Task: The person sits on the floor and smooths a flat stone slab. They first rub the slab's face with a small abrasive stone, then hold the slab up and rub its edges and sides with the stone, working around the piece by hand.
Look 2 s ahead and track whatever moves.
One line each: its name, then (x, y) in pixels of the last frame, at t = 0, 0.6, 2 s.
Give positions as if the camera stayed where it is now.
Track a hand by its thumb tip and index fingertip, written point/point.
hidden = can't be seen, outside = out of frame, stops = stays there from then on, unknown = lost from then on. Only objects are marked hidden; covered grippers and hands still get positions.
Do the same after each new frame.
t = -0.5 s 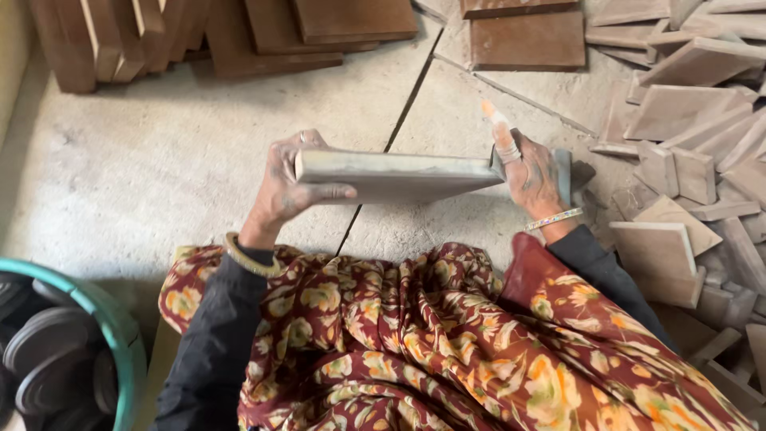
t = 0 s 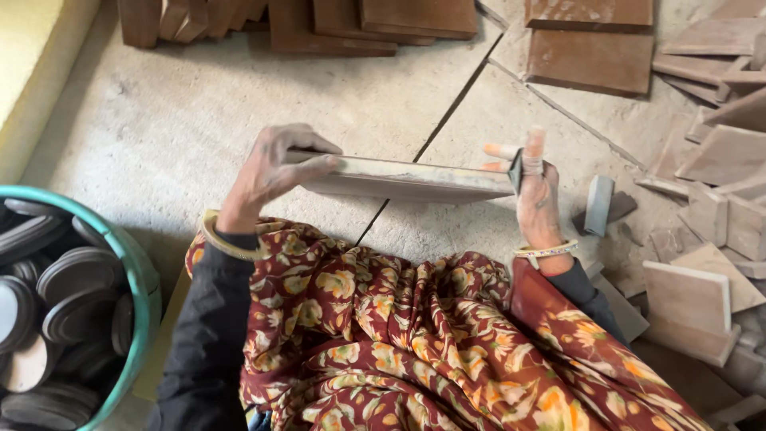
flat grey stone slab: (405, 180) (388, 180) (461, 181)
left hand: (334, 167)/(332, 158) (452, 207)/(448, 167) (478, 208)/(479, 174)
right hand: (539, 141)/(488, 154) (546, 144)/(484, 153) (518, 155)/(529, 127)

